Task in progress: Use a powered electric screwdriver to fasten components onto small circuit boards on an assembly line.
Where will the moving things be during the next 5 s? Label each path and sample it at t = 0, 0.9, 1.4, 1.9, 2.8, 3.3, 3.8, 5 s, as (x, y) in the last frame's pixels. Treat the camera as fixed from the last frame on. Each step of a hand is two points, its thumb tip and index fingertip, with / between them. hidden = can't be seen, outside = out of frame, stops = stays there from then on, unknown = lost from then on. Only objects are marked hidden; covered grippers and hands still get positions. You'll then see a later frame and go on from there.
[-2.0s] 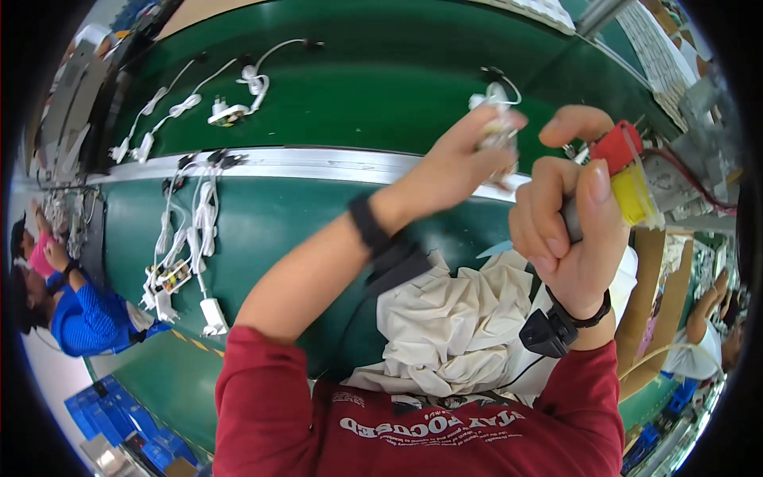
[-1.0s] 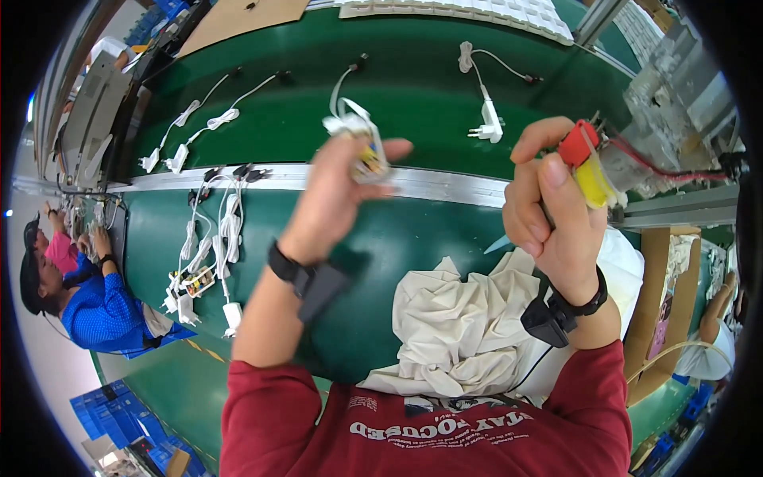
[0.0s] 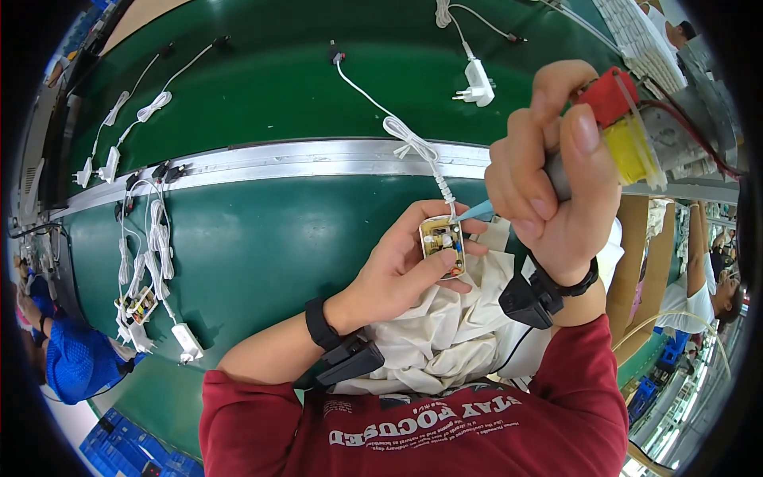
powered tool with red switch and blue tip: (625, 150) (616, 207) (592, 229) (638, 212) (703, 248) (700, 275) hidden hidden
white power adapter with cord: (442, 247) (414, 237) (416, 243) (434, 245) (542, 101) stops
white power adapter with cord: (111, 165) (111, 165) (111, 165) (111, 165) (111, 165) (159, 120) (449, 236) (447, 248)
left hand: (453, 254)/(463, 207) (422, 227)/(436, 192) (409, 223)/(441, 195) (424, 225)/(453, 197) (323, 86)/(305, 24) (157, 140)/(152, 130) (455, 244)/(468, 210) (463, 254)/(477, 218)
right hand: (589, 94)/(540, 102) (591, 147)/(536, 158) (548, 214)/(512, 185) (616, 160)/(527, 123) (691, 208)/(620, 182) (693, 244)/(622, 222) unknown

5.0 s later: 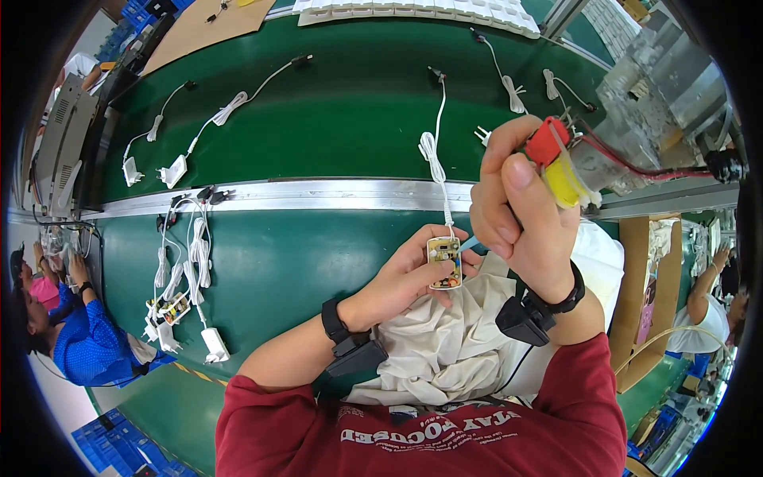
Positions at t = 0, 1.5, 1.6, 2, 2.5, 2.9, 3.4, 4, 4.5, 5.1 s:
powered tool with red switch and blue tip: hidden hidden hidden (551, 194) (561, 181) (558, 174) (557, 173) (539, 199) (518, 221) (535, 208)
white power adapter with cord: (445, 262) hidden (441, 260) (441, 262) (440, 257) (445, 267) (445, 263) (427, 247) (431, 250) (436, 253)

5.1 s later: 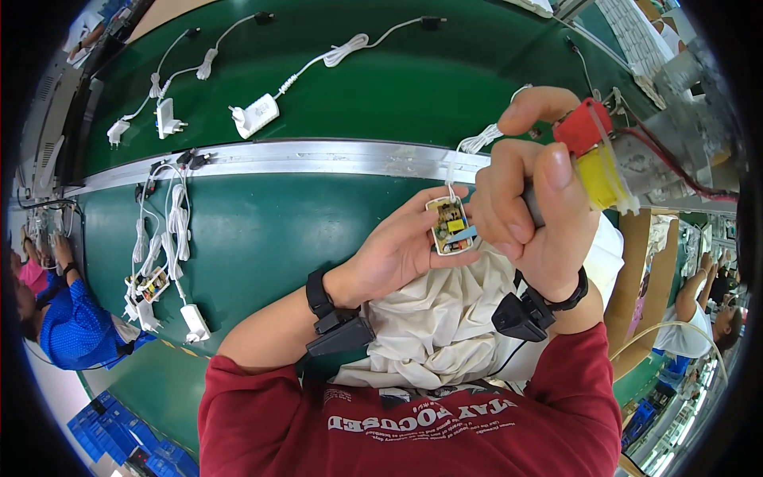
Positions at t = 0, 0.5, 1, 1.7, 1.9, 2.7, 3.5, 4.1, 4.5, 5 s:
powered tool with red switch and blue tip: (600, 178) (659, 236) (660, 221) (612, 129) (596, 132) (587, 171) (575, 185) stops
white power adapter with cord: (449, 225) (504, 107) (490, 120) (490, 120) (490, 120) (490, 120) (490, 120) hidden hidden hidden
white power adapter with cord: (256, 116) (256, 116) (295, 101) (468, 229) (449, 226) (427, 214) (430, 216) stops
left hand: (436, 205)/(468, 192) (510, 137)/(513, 105) (307, 122)/(296, 90) (467, 237)/(477, 199) (460, 237)/(470, 198) (432, 210)/(447, 182) (427, 208)/(452, 185) stops
right hand: (569, 132)/(510, 121) (639, 196)/(572, 165) (630, 177)/(581, 161) (559, 95)/(540, 99) (552, 90)/(528, 108) (552, 124)/(507, 129) (540, 147)/(496, 140) (529, 157)/(501, 152) (525, 159)/(504, 153) (530, 164)/(504, 155)

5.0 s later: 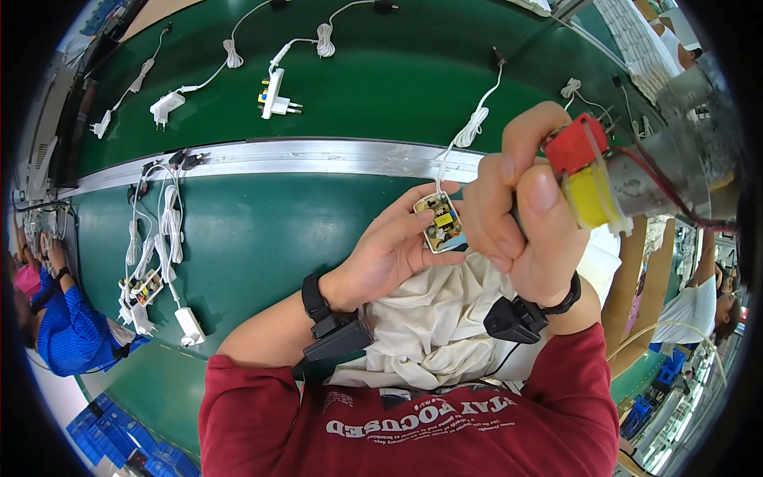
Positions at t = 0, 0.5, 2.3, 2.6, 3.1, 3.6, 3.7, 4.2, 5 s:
powered tool with red switch and blue tip: (590, 196) (612, 177) (593, 188) (631, 177) (683, 219) (679, 205) (681, 182) (625, 116) (604, 121)
white power adapter with cord: (440, 222) hidden (440, 219) (448, 224) (482, 182) (516, 134) (528, 118) stops
white power adapter with cord: (273, 94) (273, 94) (273, 94) (273, 94) (273, 94) (448, 98) (452, 105) (469, 220) (451, 214)
right hand: (551, 173)/(516, 159) (574, 134)/(529, 128) (560, 142)/(510, 141) (610, 128)/(533, 105) (669, 169)/(610, 138) (657, 153)/(605, 132) (656, 125)/(613, 110) (590, 68)/(546, 73) (569, 72)/(536, 90)

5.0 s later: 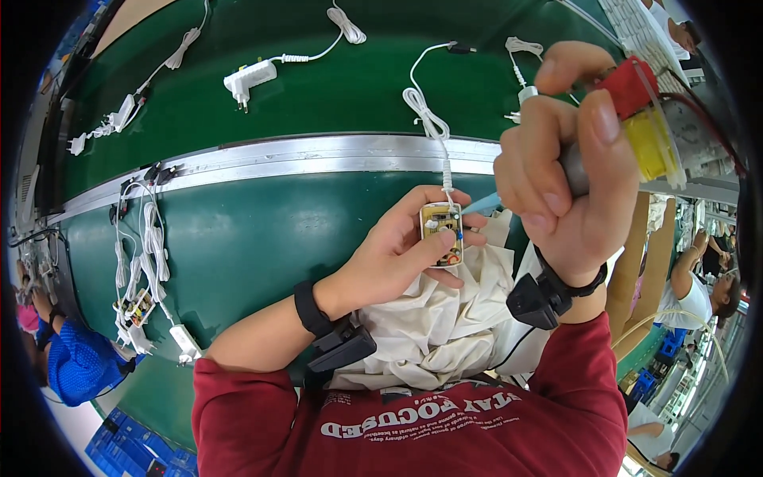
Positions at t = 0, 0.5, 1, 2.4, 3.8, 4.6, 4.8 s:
powered tool with red switch and blue tip: (645, 144) (632, 214) (638, 210) (722, 219) (639, 134) (628, 188) (629, 199)
white power adapter with cord: (441, 234) (421, 226) (430, 227) (523, 113) stops
white power adapter with cord: (250, 79) (250, 79) (250, 79) (250, 79) (443, 231) (415, 217) (425, 221)
left hand: (453, 232)/(465, 199) (428, 216)/(447, 187) (428, 213)/(452, 186) (456, 72)/(468, 40) (458, 245)/(467, 199) (423, 211)/(440, 181) (418, 208)/(444, 182)
right hand: (604, 71)/(553, 90) (597, 149)/(545, 163) (600, 148)/(541, 161) (719, 160)/(629, 103) (598, 65)/(553, 87) (587, 144)/(541, 142) (586, 163)/(534, 148)

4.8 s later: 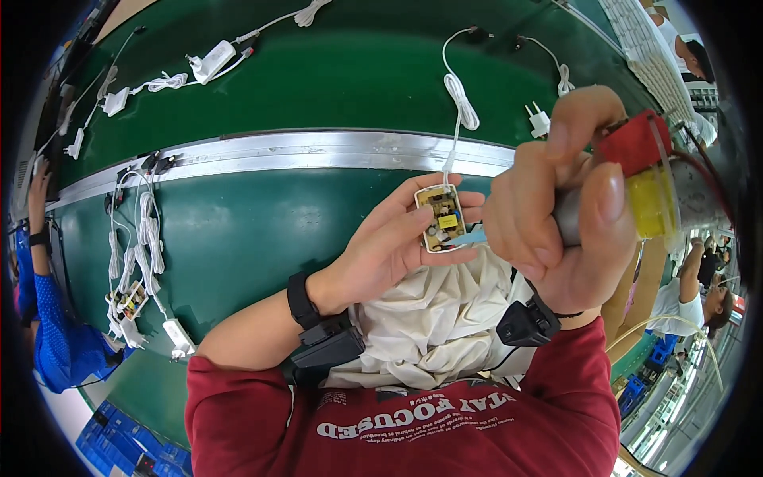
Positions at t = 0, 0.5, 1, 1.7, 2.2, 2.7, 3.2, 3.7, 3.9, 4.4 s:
powered tool with red switch and blue tip: (650, 203) (621, 219) (699, 241) (701, 243) (690, 133) (660, 127) (664, 158) (652, 168) (639, 190) (643, 190)
white power adapter with cord: (441, 217) (477, 166) (507, 122) (527, 105) stops
white power adapter with cord: (213, 61) (213, 61) (213, 61) (263, 3) (510, 237) (474, 215) (455, 193) (444, 197) (448, 204) (450, 207)
right hand: (619, 168)/(562, 150) (584, 199)/(530, 160) (699, 200)/(580, 118) (688, 195)/(613, 139) (659, 77)/(619, 65) (623, 69)/(589, 89) (638, 93)/(585, 100) (627, 108)/(567, 109) (608, 140)/(551, 124) (614, 146)/(538, 104)

